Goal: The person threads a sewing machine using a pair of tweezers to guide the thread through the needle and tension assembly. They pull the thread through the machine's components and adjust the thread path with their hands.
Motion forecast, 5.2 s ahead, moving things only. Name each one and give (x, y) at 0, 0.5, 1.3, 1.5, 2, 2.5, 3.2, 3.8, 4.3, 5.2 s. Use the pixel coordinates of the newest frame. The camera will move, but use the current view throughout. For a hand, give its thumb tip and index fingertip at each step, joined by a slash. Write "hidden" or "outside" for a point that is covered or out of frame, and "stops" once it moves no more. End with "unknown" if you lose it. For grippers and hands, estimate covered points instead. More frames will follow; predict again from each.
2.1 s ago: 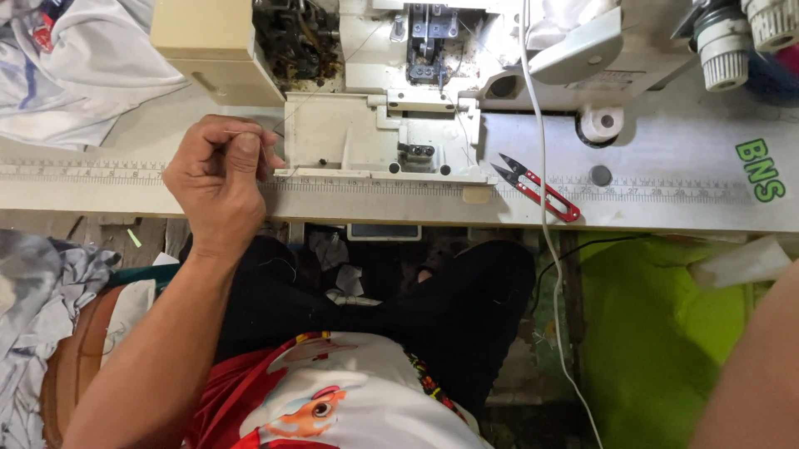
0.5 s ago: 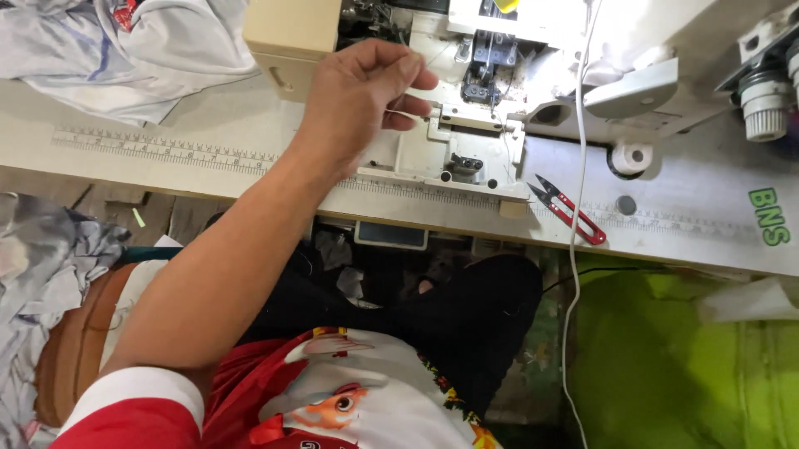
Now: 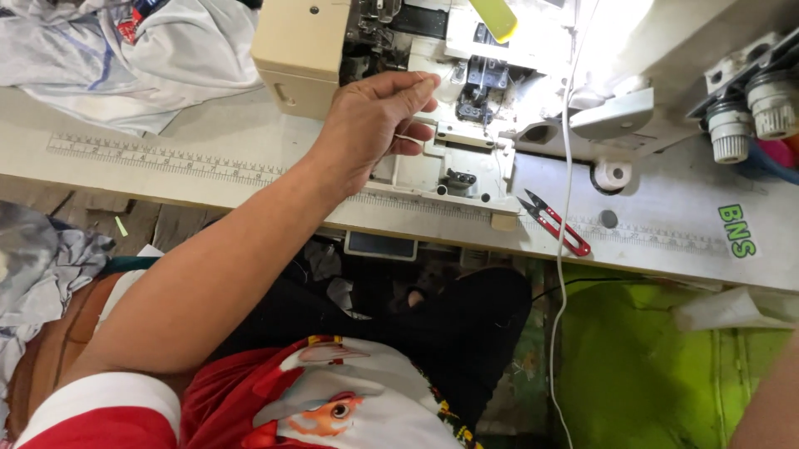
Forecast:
metal tweezers: hidden hidden (489, 92) (479, 69) (493, 73) (492, 73) (464, 97) (432, 124) (433, 119) (444, 73)
thin white thread: (447, 79) (441, 75) (435, 84) (435, 82) hidden hidden hidden (415, 82) (408, 79) (408, 84)
left hand: (432, 87)/(440, 86) (426, 84)/(431, 78) (427, 86)/(429, 86) (425, 84)/(428, 81) (415, 83)/(422, 85) (415, 87)/(422, 88) (415, 84)/(418, 82) (417, 86)/(418, 84) (416, 85)/(418, 84) (331, 139)/(341, 119)

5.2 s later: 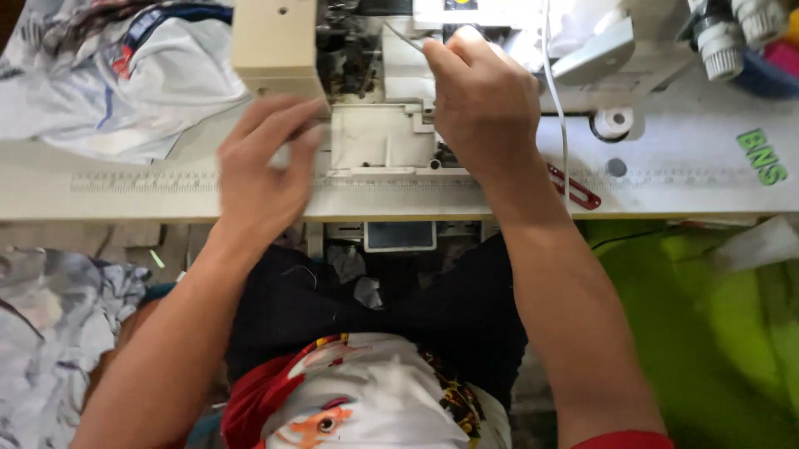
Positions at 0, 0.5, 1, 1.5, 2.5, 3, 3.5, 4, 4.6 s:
thin white thread: (381, 61) (382, 64) (384, 62) (395, 74) (392, 71) (393, 70) (392, 69) stops
left hand: (316, 126)/(323, 106) (325, 150)/(331, 140) (344, 176)/(347, 163) (310, 141)/(310, 123) (305, 142)/(310, 136) stops
right hand: (451, 55)/(436, 61) (468, 65)/(450, 81) (468, 85)/(451, 85) (468, 83)/(451, 88) (465, 82)/(447, 84) (465, 73)/(445, 80) (462, 66)/(441, 72) (460, 66)/(439, 68) (443, 61)/(429, 37)

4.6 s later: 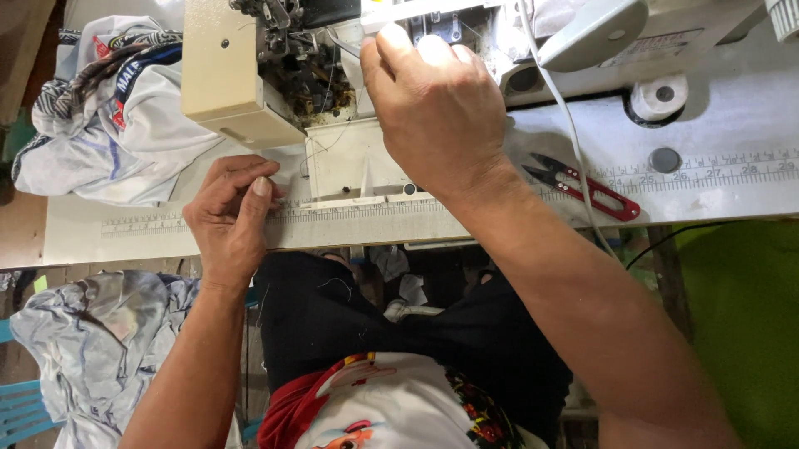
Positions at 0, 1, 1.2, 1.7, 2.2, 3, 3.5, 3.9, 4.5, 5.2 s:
right hand: (398, 63)/(375, 38) (403, 63)/(374, 41) (401, 62)/(378, 41) (412, 63)/(384, 54) (409, 63)/(385, 60) (414, 64)/(386, 62) (412, 62)/(382, 58) (409, 60)/(388, 66) (403, 64)/(372, 40) (412, 65)/(382, 47)

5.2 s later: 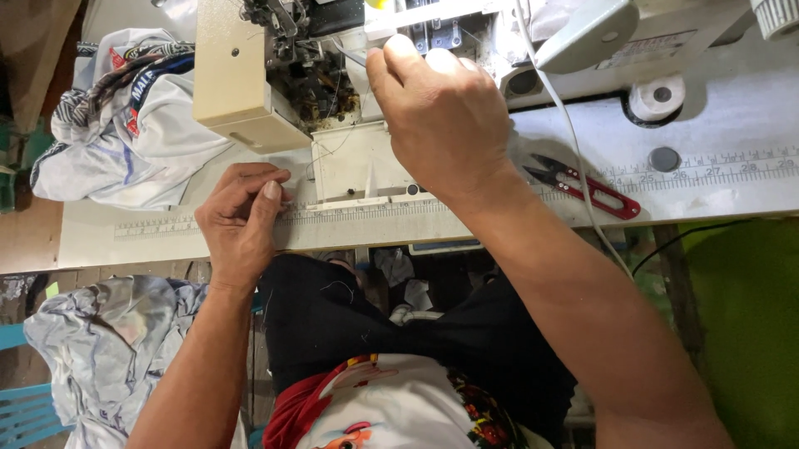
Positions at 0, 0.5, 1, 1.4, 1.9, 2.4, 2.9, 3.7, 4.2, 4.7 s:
right hand: (413, 69)/(384, 52) (406, 68)/(376, 49) (411, 68)/(376, 48) (409, 67)/(376, 48) (410, 67)/(381, 55) (413, 68)/(389, 72) (420, 69)/(393, 76) (410, 66)/(378, 59) (415, 69)/(391, 80) (421, 73)/(396, 89)

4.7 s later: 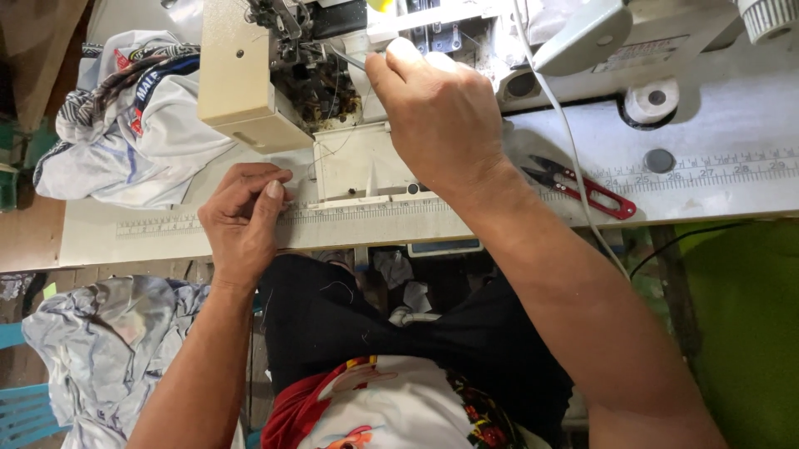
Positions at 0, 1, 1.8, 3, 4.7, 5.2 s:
metal tweezers: (358, 64) (356, 60) (355, 61) (315, 54) hidden hidden
left hand: (278, 181)/(289, 177) (278, 179)/(290, 178) (279, 180)/(290, 178) (257, 182)/(272, 180) (269, 306)/(286, 312) (253, 332)/(273, 342)
right hand: (422, 75)/(397, 91) (417, 70)/(389, 79) (409, 64)/(380, 66) (349, 53)/(319, 33) unknown

